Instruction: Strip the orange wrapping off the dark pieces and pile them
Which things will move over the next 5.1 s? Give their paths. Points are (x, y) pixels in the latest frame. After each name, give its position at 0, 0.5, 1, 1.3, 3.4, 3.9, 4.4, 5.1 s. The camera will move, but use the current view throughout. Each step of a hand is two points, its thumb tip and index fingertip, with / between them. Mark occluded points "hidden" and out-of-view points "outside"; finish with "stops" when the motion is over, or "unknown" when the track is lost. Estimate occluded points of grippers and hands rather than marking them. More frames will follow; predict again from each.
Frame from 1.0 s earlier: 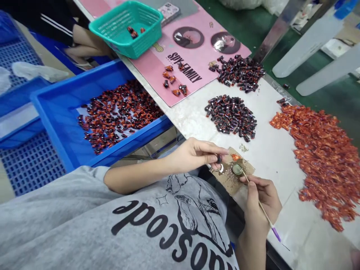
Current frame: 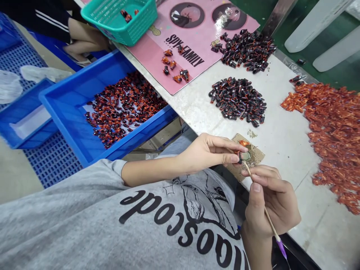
wooden stick with purple end: (264, 208) (261, 207) (290, 234) (298, 236) (338, 199) outside (294, 200) (277, 203)
small dark plastic piece: (239, 158) (238, 159) (235, 171) (238, 172) (230, 166) (267, 169) (256, 163) (247, 162)
small orange plastic piece: hidden hidden hidden hidden hidden (337, 195) (261, 170) (253, 163)
left hand: (246, 161)/(247, 151) (245, 162)/(247, 152) (242, 179)/(245, 170) (243, 176)/(247, 167) (237, 168)/(235, 159) (278, 176)/(271, 165) (265, 162)/(263, 155) (257, 172)/(253, 157)
right hand: (249, 180)/(251, 178) (246, 181)/(248, 178) (254, 193)/(251, 200) (275, 199)/(272, 202) (307, 178)/(319, 179) (342, 194)/(346, 184) (258, 173)/(267, 166) (244, 167)/(262, 162)

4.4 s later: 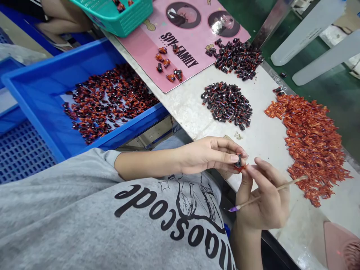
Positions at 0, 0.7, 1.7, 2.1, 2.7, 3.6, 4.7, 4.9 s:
wooden stick with purple end: (267, 194) (252, 195) (255, 213) (251, 207) (240, 214) (243, 203) (282, 215) (308, 258)
small dark plastic piece: (238, 161) (231, 160) (227, 185) (225, 183) (227, 184) (232, 176) (268, 183) (296, 215)
small orange plastic piece: (242, 168) (235, 161) (232, 188) (229, 186) (232, 188) (237, 179) (274, 185) (303, 221)
left hand: (246, 161)/(245, 155) (238, 169)/(236, 156) (231, 200)/(228, 184) (234, 183)/(213, 185) (225, 188)/(222, 192) (234, 188)/(219, 180) (265, 187)/(265, 183) (288, 221)/(295, 223)
right hand: (241, 170)/(247, 164) (228, 165)/(243, 161) (219, 182)/(237, 183) (217, 177)/(231, 177) (229, 194)/(218, 190) (236, 184)/(231, 165) (260, 184)/(264, 179) (284, 216)/(290, 211)

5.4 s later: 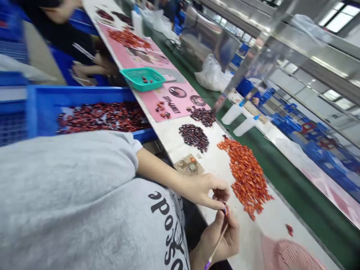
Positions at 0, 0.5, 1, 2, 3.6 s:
wooden stick with purple end: (218, 243) (182, 180) (191, 174) (199, 164) hidden
small dark plastic piece: (225, 211) (181, 154) (180, 141) (196, 137) (196, 157)
small orange plastic piece: (203, 171) (180, 154) (179, 141) (198, 136) (192, 156)
left hand: (223, 215)/(221, 202) (189, 164)/(190, 158) (186, 148)/(190, 149) (199, 145)/(201, 145) (195, 160)/(196, 164)
right hand: (217, 208)/(222, 206) (185, 164)/(188, 161) (191, 151)/(192, 145) (201, 149)/(202, 143) unknown

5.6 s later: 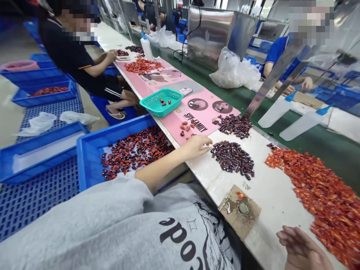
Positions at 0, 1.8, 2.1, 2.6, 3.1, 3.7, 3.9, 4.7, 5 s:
wooden stick with purple end: hidden hidden (277, 261) (270, 269) (295, 260) (279, 259) outside outside outside
small dark plastic piece: hidden (232, 196) (237, 202) (238, 205) (234, 222) (236, 213) (237, 211) (237, 216) (237, 218)
left hand: (209, 148)/(210, 146) (235, 195)/(233, 191) (241, 204)/(239, 197) (243, 209)/(241, 202) (242, 229)/(242, 222) (242, 216)/(240, 207) (242, 214)/(239, 205) (242, 220)/(238, 210) (243, 223)/(242, 213)

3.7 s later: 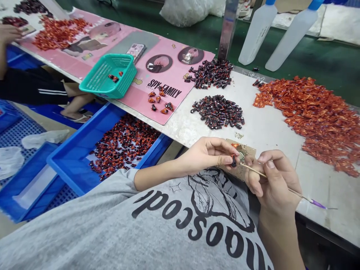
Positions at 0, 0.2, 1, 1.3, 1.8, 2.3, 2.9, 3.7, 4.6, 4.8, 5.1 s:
wooden stick with purple end: (281, 185) (285, 196) (287, 211) (286, 206) (281, 205) (279, 203) (347, 199) (329, 188) (294, 177) (293, 182) (272, 172)
small dark plastic piece: (233, 161) (234, 160) (234, 164) (235, 165) (237, 165) (237, 163) (235, 158) (248, 162) (229, 142) (227, 139) (231, 139)
small orange plastic piece: hidden hidden hidden hidden hidden hidden hidden (286, 157) (256, 147) (254, 145) (232, 140)
left hand: (239, 162)/(237, 155) (239, 160)/(235, 153) (240, 166)/(236, 158) (242, 168)/(240, 159) (242, 167)/(241, 159) (241, 167)/(240, 158) (238, 160)/(233, 153) (258, 160)/(254, 151) (237, 140)/(243, 137) (245, 139)/(241, 132) (254, 149)/(245, 139)
right hand: (267, 160)/(260, 163) (267, 164)/(257, 167) (259, 176)/(245, 183) (264, 173)/(250, 180) (258, 171)/(245, 178) (256, 171)/(244, 179) (333, 163)/(327, 165) (286, 157)/(291, 159) (263, 154)/(261, 144) (260, 149)/(272, 138) (242, 152)/(250, 139)

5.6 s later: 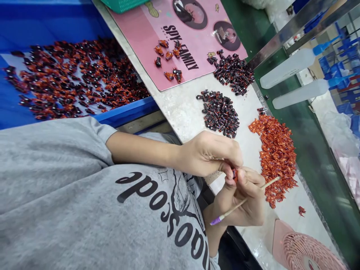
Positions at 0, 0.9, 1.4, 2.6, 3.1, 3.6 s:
wooden stick with purple end: (245, 200) (252, 204) (251, 208) (239, 189) (246, 191) (250, 201)
small dark plastic piece: (233, 173) (234, 170) (195, 72) (187, 69) stops
small orange plastic piece: (236, 176) (238, 171) (198, 76) (184, 65) stops
small dark plastic piece: hidden hidden hidden hidden (215, 154) (221, 163)
left hand: (243, 176)/(233, 180) (237, 170)/(233, 160) (198, 79)/(199, 79) (207, 128)/(213, 131) (220, 157)/(219, 151) (226, 166)/(223, 159)
right hand: (230, 170)/(234, 172) (240, 180)/(255, 168) (252, 182)/(253, 178) (229, 171)/(222, 170) (233, 170)/(225, 169) (237, 177)/(231, 174)

